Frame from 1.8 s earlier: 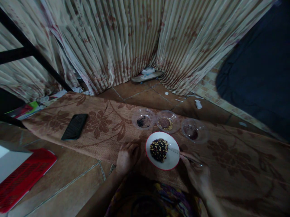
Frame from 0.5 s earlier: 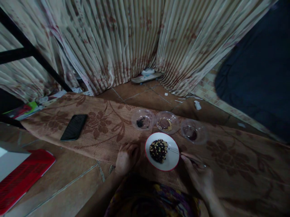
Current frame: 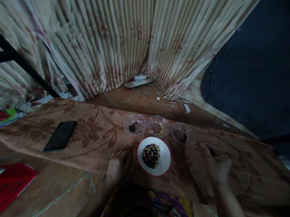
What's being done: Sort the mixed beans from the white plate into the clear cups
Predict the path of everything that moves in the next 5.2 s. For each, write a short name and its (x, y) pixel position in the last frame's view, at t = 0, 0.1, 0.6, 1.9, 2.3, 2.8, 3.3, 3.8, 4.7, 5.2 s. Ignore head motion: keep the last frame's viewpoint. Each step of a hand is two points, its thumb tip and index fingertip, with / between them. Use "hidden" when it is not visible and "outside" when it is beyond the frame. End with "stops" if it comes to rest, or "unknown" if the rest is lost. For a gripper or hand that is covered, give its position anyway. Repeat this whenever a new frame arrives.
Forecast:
pair of metal chopsticks: (208, 149) (205, 150) (176, 160) (188, 157) (207, 146) (186, 156) (176, 159) (176, 160) (194, 151) (175, 162)
right hand: (201, 144)/(201, 144) (198, 147)/(198, 147) (174, 161)/(172, 160) (182, 155)/(182, 155) (202, 144)/(202, 145) (184, 155)/(183, 154) (172, 160)/(171, 160) (172, 159)/(170, 160) (186, 150)/(185, 148) (169, 161)/(166, 159)

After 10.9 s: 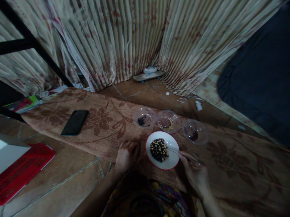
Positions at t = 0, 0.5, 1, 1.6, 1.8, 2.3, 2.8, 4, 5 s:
pair of metal chopsticks: (184, 156) (216, 149) (211, 154) (187, 159) (186, 158) (186, 159) (186, 159) (229, 144) (189, 155)
right hand: (180, 155)/(178, 154) (207, 146)/(206, 146) (203, 152)/(202, 152) (185, 159)/(183, 159) (184, 159)/(182, 158) (183, 158)/(181, 158) (182, 159)/(180, 157) (221, 139)/(219, 143) (185, 155)/(183, 154)

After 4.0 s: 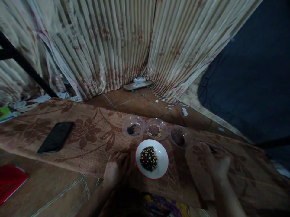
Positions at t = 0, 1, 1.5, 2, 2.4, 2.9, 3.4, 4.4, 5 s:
pair of metal chopsticks: (210, 148) (177, 161) (172, 164) (172, 164) (173, 164) (172, 164) (172, 164) (207, 154) (174, 166)
right hand: (203, 143)/(202, 147) (174, 162)/(172, 161) (169, 164)/(167, 164) (169, 163)/(167, 164) (170, 165)/(168, 164) (169, 164)/(167, 164) (169, 165)/(168, 164) (200, 151)/(200, 152) (170, 167)/(168, 164)

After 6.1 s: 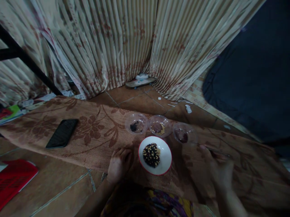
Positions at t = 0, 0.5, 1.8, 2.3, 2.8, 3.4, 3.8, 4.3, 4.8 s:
pair of metal chopsticks: (208, 150) (186, 158) (176, 162) (176, 161) (176, 162) (210, 149) (178, 162) (175, 162) (175, 162)
right hand: (200, 146)/(199, 147) (182, 158)/(181, 157) (173, 162)/(171, 161) (174, 162)/(172, 161) (174, 162)/(172, 161) (204, 145)/(203, 146) (174, 161)/(173, 161) (171, 162)/(169, 162) (171, 162)/(169, 163)

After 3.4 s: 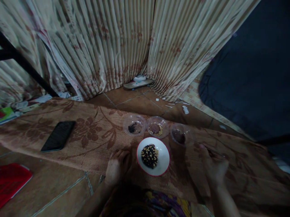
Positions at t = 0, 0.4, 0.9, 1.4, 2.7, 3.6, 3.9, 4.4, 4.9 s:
pair of metal chopsticks: (207, 148) (176, 162) (173, 162) (173, 162) (176, 161) (174, 161) (174, 162) (201, 151) (188, 154)
right hand: (201, 145)/(200, 146) (173, 162)/(171, 161) (170, 162)/(168, 163) (169, 162)/(168, 163) (173, 161)/(171, 161) (171, 162)/(169, 162) (171, 162)/(169, 161) (195, 148)/(194, 148) (182, 152)/(180, 152)

